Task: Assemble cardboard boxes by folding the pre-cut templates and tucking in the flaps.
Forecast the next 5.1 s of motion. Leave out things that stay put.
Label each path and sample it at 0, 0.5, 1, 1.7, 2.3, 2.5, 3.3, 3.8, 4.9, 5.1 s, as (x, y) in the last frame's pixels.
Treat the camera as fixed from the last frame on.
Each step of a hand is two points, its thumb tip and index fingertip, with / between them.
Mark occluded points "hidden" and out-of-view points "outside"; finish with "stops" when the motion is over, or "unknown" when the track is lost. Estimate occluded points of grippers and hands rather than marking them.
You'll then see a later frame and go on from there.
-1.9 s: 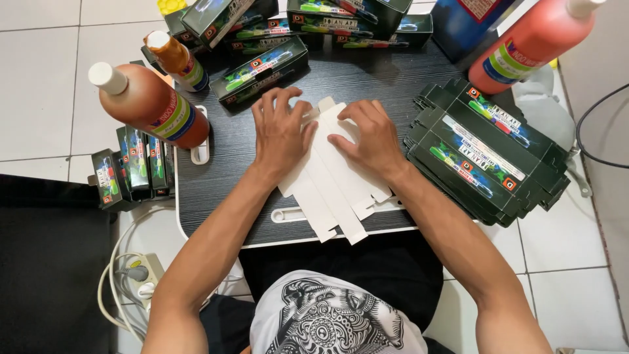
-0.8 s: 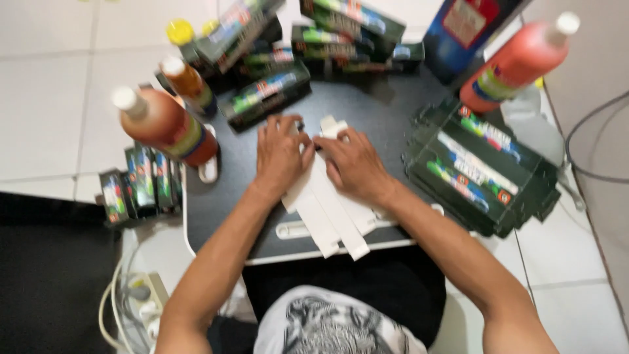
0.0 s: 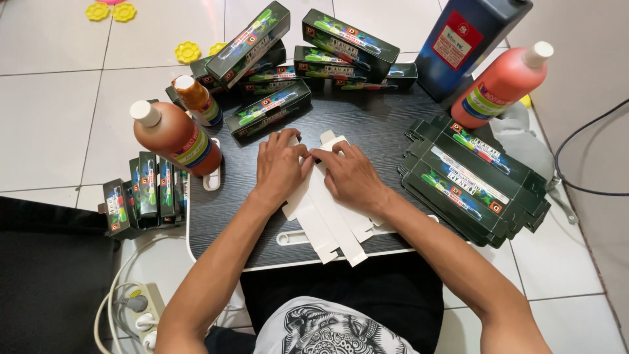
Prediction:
dark green printed box template with white inside: (329, 197) (330, 198) (331, 192) (331, 203) (332, 202) (332, 204) (380, 150) (342, 186) (342, 195) (343, 195)
left hand: (310, 158)/(305, 160) (320, 167)/(305, 154) (310, 148)/(303, 143) (327, 163)/(324, 156) (327, 162)/(323, 155) (329, 163)/(323, 153) (309, 150)/(310, 157) (310, 160)/(311, 144) (309, 177)/(305, 172) (316, 185)/(308, 176)
right hand: (332, 168)/(313, 152) (333, 165)/(322, 146) (344, 147)/(348, 121) (340, 158)/(330, 151) (338, 161)/(335, 146) (339, 161)/(337, 146) (394, 166)/(384, 149) (305, 235)/(308, 204) (318, 165)/(334, 138) (318, 165)/(334, 138)

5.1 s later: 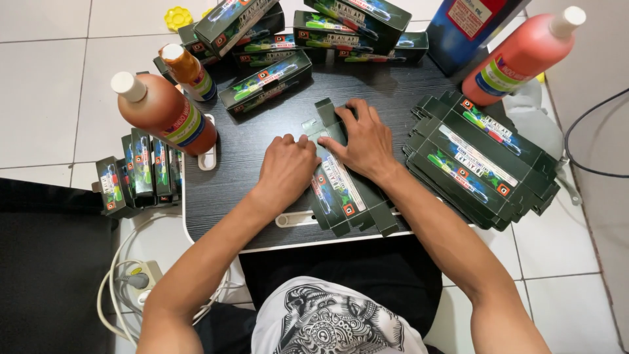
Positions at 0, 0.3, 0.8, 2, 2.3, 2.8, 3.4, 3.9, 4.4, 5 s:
left hand: (318, 162)/(309, 152) (315, 162)/(302, 145) (308, 138)/(299, 137) (320, 153)/(315, 146) (320, 153)/(313, 148) (321, 153)/(315, 146) (317, 141)/(315, 135) (309, 135)/(303, 117) (323, 142)/(320, 141) (327, 142)/(319, 134)
right hand: (320, 140)/(338, 111) (320, 139)/(338, 110) (321, 142)/(340, 111) (331, 131)/(335, 115) (328, 143)/(319, 135) (331, 141)/(320, 132) (333, 136)/(328, 115) (331, 138)/(344, 103) (333, 133)/(330, 124) (337, 136)/(332, 130)

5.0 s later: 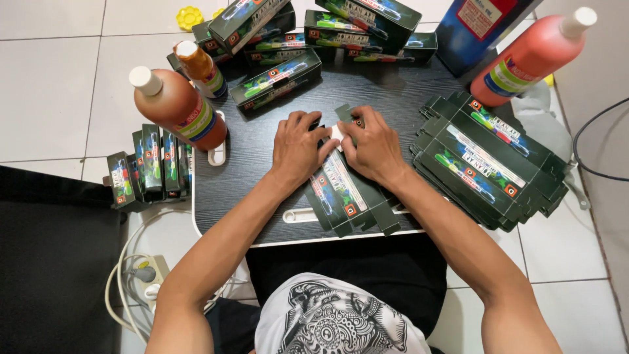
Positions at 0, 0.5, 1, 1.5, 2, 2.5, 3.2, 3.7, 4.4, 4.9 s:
dark green printed box template with white inside: (348, 174) (348, 174) (346, 176) (342, 172) (337, 175) (334, 176) (332, 178) (333, 179) (332, 178) (325, 181)
left hand: (337, 141)/(329, 133) (335, 142)/(327, 136) (337, 137)/(334, 135) (309, 119)/(305, 92) (327, 122)/(322, 96) (313, 119)/(308, 93) (333, 140)/(332, 127) (334, 141)/(331, 130) (342, 143)/(327, 130) (316, 123)/(308, 120)
right hand: (347, 135)/(342, 129) (346, 138)/(338, 132) (355, 121)/(352, 101) (348, 133)/(352, 109) (349, 122)/(346, 117) (351, 122)/(345, 120) (344, 136)/(337, 133) (355, 132)/(347, 125) (364, 123)/(349, 124) (357, 120)/(356, 108)

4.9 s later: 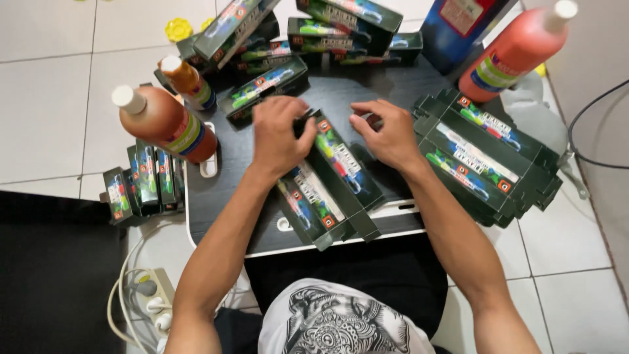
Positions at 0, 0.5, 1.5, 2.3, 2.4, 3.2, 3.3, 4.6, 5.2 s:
dark green printed box template with white inside: (324, 179) (314, 135) (343, 169) stops
left hand: (312, 122)/(304, 120) (238, 135)/(232, 130) (305, 131)/(308, 119) (313, 134)/(305, 136) (318, 136)/(305, 136) (317, 137)/(302, 128) (309, 134)/(304, 127) (313, 138)/(309, 133) (313, 135)/(307, 133)
right hand: (353, 118)/(351, 106) (363, 140)/(375, 102) (331, 135)/(330, 119) (324, 134)/(313, 128) (323, 133)/(318, 127) (327, 135)/(315, 123) (331, 137)/(315, 120) (314, 140)/(314, 128) (316, 135)/(318, 127)

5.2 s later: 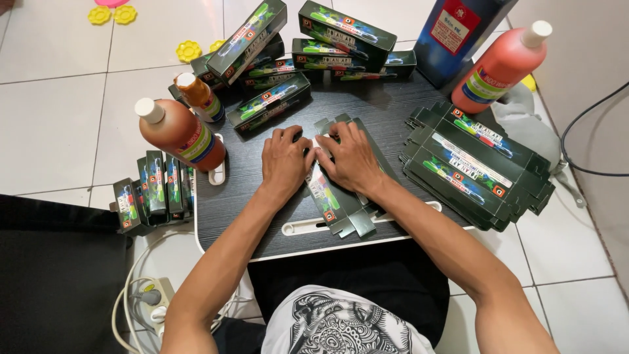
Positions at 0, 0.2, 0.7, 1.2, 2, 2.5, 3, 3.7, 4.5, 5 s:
dark green printed box template with white inside: (341, 179) (341, 180) (342, 179) (344, 185) (336, 182) (336, 187) (336, 188) (337, 186) (331, 178) (329, 185)
left hand: (315, 149)/(309, 148) (314, 151)/(308, 148) (315, 149)/(309, 150) (320, 154)/(316, 145) (300, 133)/(297, 121) (316, 147)/(309, 140) (325, 157)/(318, 155) (326, 156)/(316, 153) (304, 137)/(301, 120) (322, 143)/(319, 127)
right hand: (317, 149)/(319, 142) (316, 151)/(316, 143) (317, 147)/(318, 141) (335, 129)/(328, 125) (330, 133)/(345, 106) (329, 142)/(337, 115) (331, 154)/(320, 145) (336, 150)/(330, 142) (337, 139)/(340, 108) (337, 139)/(333, 114)

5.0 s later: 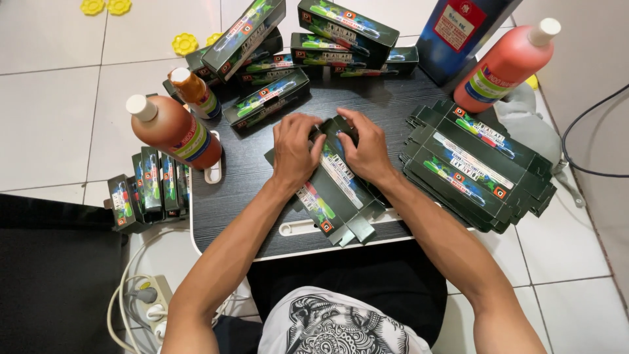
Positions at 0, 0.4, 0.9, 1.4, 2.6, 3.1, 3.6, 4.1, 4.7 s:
dark green printed box template with white inside: (330, 180) (332, 180) (331, 180) (331, 180) (332, 152) (340, 102) (355, 118) (347, 126) (331, 124)
left hand: (324, 137)/(321, 121) (329, 141)/(328, 138) (330, 140)/(325, 138) (328, 140)/(325, 139) (299, 118)/(288, 113) (321, 135)/(281, 98) (340, 157)/(325, 129) (323, 109)/(312, 91) (297, 123)/(298, 105)
right hand: (339, 134)/(336, 108) (338, 139)/(329, 131) (336, 141)/(332, 128) (336, 140)/(327, 131) (350, 135)/(354, 138) (360, 128)/(361, 114) (334, 175)/(345, 126) (340, 118)/(346, 118) (345, 128)/(357, 94)

